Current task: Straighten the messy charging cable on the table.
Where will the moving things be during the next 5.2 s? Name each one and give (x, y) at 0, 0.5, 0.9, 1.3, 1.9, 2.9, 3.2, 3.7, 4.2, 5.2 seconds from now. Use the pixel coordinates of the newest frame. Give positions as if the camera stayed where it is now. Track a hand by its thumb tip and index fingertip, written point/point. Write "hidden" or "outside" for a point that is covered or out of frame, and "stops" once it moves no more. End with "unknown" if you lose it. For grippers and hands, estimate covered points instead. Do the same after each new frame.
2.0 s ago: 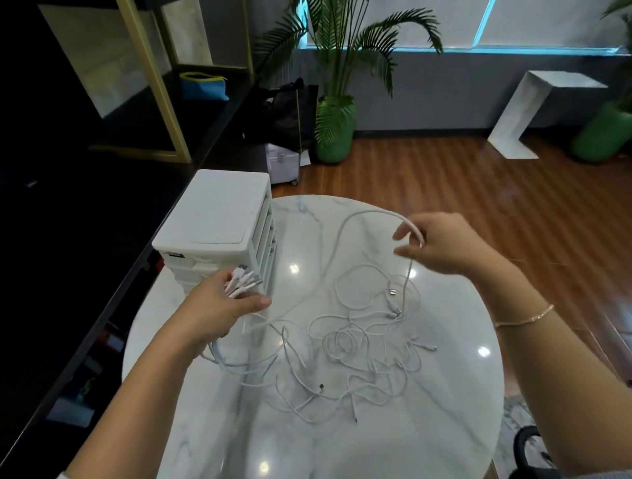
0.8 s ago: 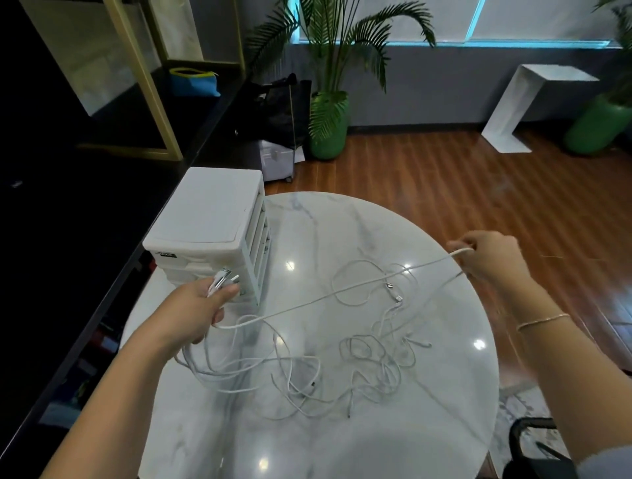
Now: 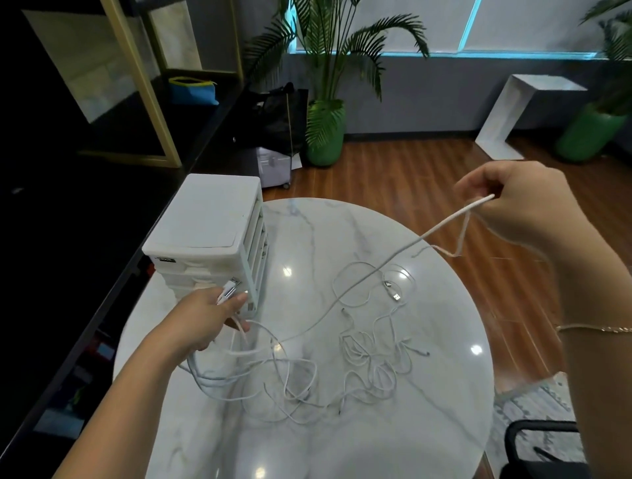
bunch of white charging cables: (291, 351) (283, 364) (284, 365) (281, 359) (289, 363) (288, 343) (286, 346) (289, 343) (284, 345) (285, 355)
left hand: (244, 290)/(243, 305) (232, 273)/(221, 310) (232, 268)/(211, 293) (223, 268)/(212, 298) (236, 289)/(252, 298) (237, 268)/(250, 278) (265, 255)/(263, 273) (205, 252)/(229, 265) (139, 262)/(164, 279) (149, 260)/(169, 277)
right hand: (470, 196)/(452, 190) (391, 354)/(399, 350) (373, 393)/(381, 370) (337, 381)/(336, 365) (346, 319)/(350, 326) (345, 150)/(332, 156) (292, 243)/(286, 257) (310, 292)/(310, 291) (366, 248)/(375, 255) (379, 288)/(401, 288)

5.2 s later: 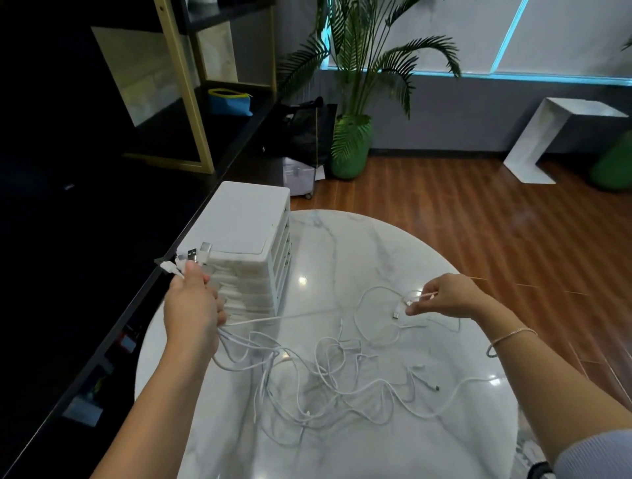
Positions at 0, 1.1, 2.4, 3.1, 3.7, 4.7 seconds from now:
bunch of white charging cables: (306, 365) (313, 370) (313, 368) (324, 368) (325, 370) (321, 361)
left hand: (187, 261)/(204, 279) (270, 256)/(273, 286) (215, 275)/(213, 289) (272, 284)/(272, 293) (301, 289)/(308, 306) (311, 290)/(314, 301)
right hand: (402, 306)/(425, 308) (345, 279)/(356, 288) (423, 322)/(432, 326) (422, 334)/(417, 327) (416, 316)/(415, 314) (309, 287)/(313, 279)

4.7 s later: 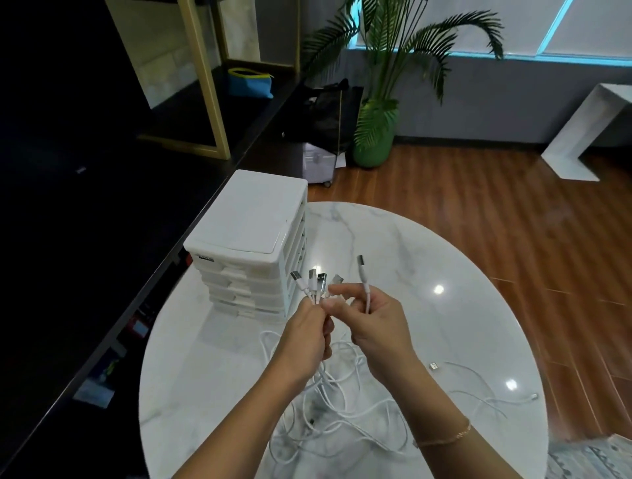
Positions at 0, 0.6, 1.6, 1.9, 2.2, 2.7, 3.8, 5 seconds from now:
bunch of white charging cables: (331, 385) (335, 380) (339, 367) (331, 370) (333, 374) (327, 372) (317, 372) (315, 376)
left hand: (324, 301)/(327, 315) (295, 288)/(297, 308) (309, 288)/(315, 295) (292, 289)/(295, 302) (315, 289)/(318, 299) (290, 296)/(294, 302) (258, 302)/(256, 311) (280, 272)/(293, 295)
right hand: (322, 299)/(327, 290) (499, 195)/(496, 203) (454, 238)/(453, 238) (540, 235)/(531, 236) (359, 287)/(359, 268) (405, 216)/(405, 227) (389, 254)/(384, 246) (315, 283)/(313, 293)

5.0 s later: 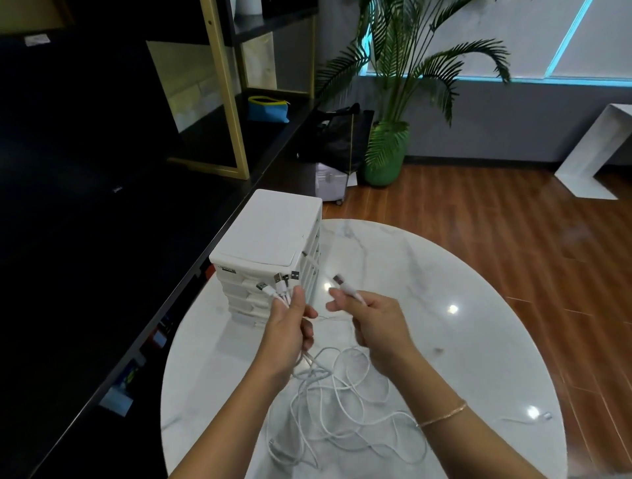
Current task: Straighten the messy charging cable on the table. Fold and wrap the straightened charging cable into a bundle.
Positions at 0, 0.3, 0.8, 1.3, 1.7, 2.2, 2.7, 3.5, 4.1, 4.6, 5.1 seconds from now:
bunch of white charging cables: (331, 380) (327, 385) (335, 381) (332, 381) (328, 368) (311, 350) (303, 362) (303, 372) (323, 377) (321, 397) (315, 412)
left hand: (299, 282)/(310, 304) (296, 285)/(310, 302) (298, 275)/(327, 293) (319, 286)/(324, 296) (266, 228)/(286, 255) (206, 202)/(221, 235) (153, 211)/(173, 236) (111, 225)/(130, 247) (234, 237)/(244, 271) (262, 278)/(275, 301) (235, 298)/(240, 310)
right hand: (331, 293)/(329, 302) (306, 327)/(305, 339) (342, 288)/(328, 301) (320, 297)/(314, 319) (312, 310)/(311, 303) (411, 309)/(395, 314) (452, 311)/(430, 311) (506, 281)/(501, 317) (468, 308)/(439, 281) (287, 323)/(289, 352) (270, 357)/(272, 382)

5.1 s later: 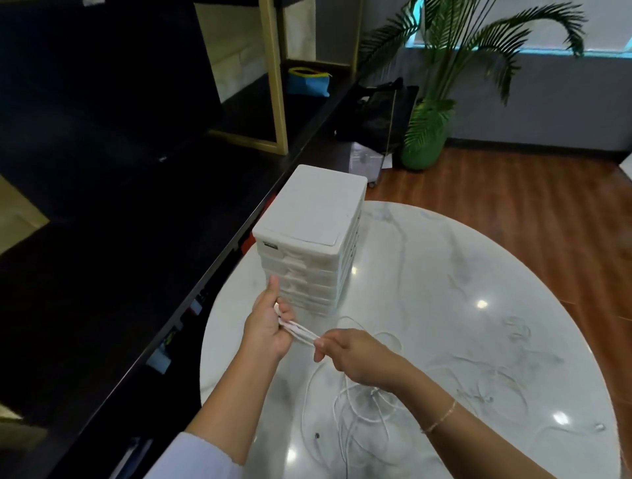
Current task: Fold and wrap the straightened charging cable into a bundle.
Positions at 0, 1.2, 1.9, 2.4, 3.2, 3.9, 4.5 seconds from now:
bunch of white charging cables: (355, 395) (352, 365) (357, 377) (355, 372) (360, 373) (353, 372) (355, 367)
left hand: (278, 274)/(283, 285) (274, 323)/(291, 331) (275, 325)/(286, 334) (269, 316)/(280, 318) (265, 308)/(269, 318) (262, 344)/(264, 342) (265, 342)/(269, 339)
right hand: (312, 336)/(313, 360) (288, 362)/(295, 369) (285, 369)/(285, 376) (277, 354)/(277, 369) (284, 360)/(282, 377) (279, 369)/(275, 380) (288, 358)/(292, 373)

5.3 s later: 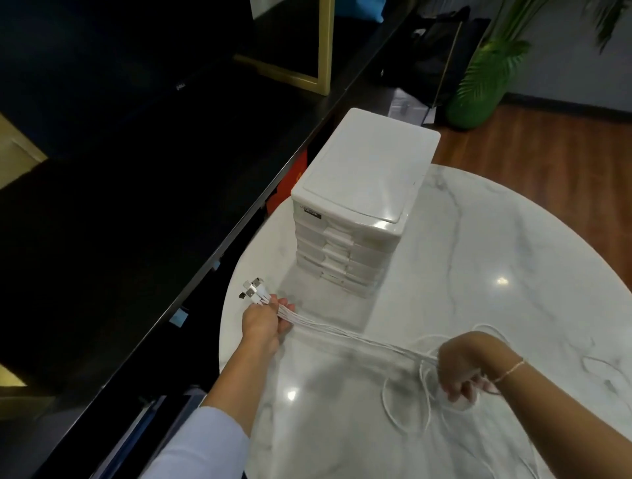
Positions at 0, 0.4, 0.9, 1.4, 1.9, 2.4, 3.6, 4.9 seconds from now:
bunch of white charging cables: (405, 354) (444, 321) (452, 332) (447, 340) (433, 340) (450, 342) (439, 348) (450, 352)
left hand: (276, 300)/(281, 298) (272, 299)/(277, 296) (275, 295)/(280, 292) (284, 296)/(287, 291) (275, 292)/(276, 287) (295, 299)/(299, 298) (273, 273)/(284, 288) (296, 326)/(302, 324)
right hand: (451, 395)/(466, 401) (532, 334)/(541, 341) (371, 337)/(378, 315) (326, 342)/(342, 340) (375, 357)/(364, 358) (301, 323)/(298, 336) (297, 335)/(308, 362) (323, 370)/(327, 388)

